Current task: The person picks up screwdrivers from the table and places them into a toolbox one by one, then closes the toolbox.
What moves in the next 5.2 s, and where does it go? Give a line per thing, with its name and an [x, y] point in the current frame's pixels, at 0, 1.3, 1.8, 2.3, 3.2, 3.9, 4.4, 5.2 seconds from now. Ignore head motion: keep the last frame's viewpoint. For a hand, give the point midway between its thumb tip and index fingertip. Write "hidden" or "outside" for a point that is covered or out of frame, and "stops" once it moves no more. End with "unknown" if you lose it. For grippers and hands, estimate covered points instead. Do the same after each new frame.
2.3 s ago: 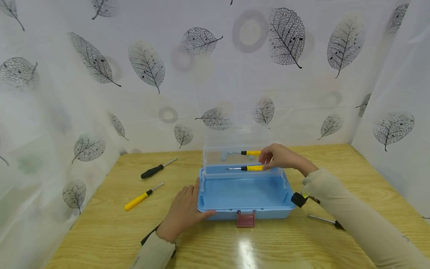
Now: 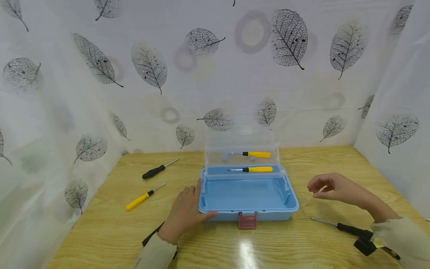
black-handled screwdriver: [343, 227] [344, 226] [340, 219] [337, 217] [336, 216] [334, 211] stops
right hand: [312, 192] [346, 229] [341, 223] [341, 220] [347, 220] [346, 217] [350, 218] [350, 216]

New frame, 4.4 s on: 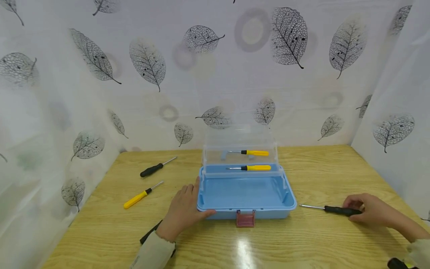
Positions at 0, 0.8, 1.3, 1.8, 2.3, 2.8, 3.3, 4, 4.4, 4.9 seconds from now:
black-handled screwdriver: [332, 209] [332, 209] [330, 208] [328, 205] [332, 194] [334, 182] [329, 175] [317, 167] [306, 163] [291, 159]
right hand: [347, 216] [346, 215] [345, 213] [342, 210] [347, 198] [350, 187] [345, 179] [330, 171] [319, 167] [303, 162]

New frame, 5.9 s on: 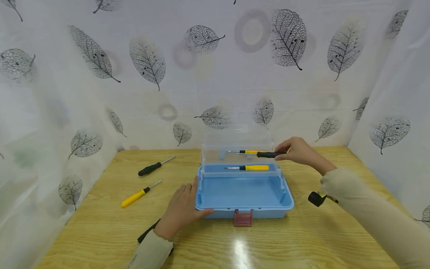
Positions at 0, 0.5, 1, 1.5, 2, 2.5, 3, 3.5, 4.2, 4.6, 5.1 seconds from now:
black-handled screwdriver: [263, 155] [252, 156] [247, 159] [244, 161] stops
right hand: [275, 157] [264, 158] [258, 161] [255, 163] [255, 161] [257, 163] [258, 162] [260, 159] [270, 151] [282, 154] [281, 174]

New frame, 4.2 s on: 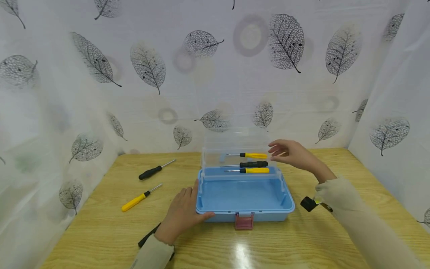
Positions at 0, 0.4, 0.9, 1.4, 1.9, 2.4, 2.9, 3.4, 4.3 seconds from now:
left hand: [206, 197] [206, 197] [206, 197] [206, 197] [206, 197] [206, 197] [206, 197] [206, 196] [198, 191]
right hand: [270, 153] [282, 156] [281, 176] [280, 186] [280, 183] [283, 196] [282, 193] stops

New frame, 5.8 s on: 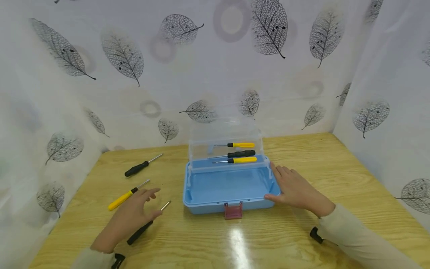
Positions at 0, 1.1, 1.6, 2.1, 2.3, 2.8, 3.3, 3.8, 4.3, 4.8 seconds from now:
black-handled screwdriver: [150, 221] [150, 221] [149, 222] [149, 221] [149, 221] [149, 220] [147, 210] [149, 196] [156, 186] [163, 177]
left hand: [161, 200] [152, 224] [147, 225] [142, 228] [141, 229] [141, 226] [140, 217] [141, 203] [147, 193] [155, 184]

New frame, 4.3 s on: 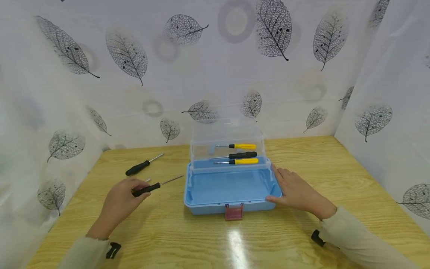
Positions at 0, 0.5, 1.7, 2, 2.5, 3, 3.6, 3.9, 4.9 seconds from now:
black-handled screwdriver: [158, 185] [165, 177] [209, 148] [217, 149] [222, 151] [221, 150] stops
left hand: [148, 192] [157, 184] [200, 152] [208, 152] [213, 153] [213, 153] [210, 155] [211, 154] [207, 151]

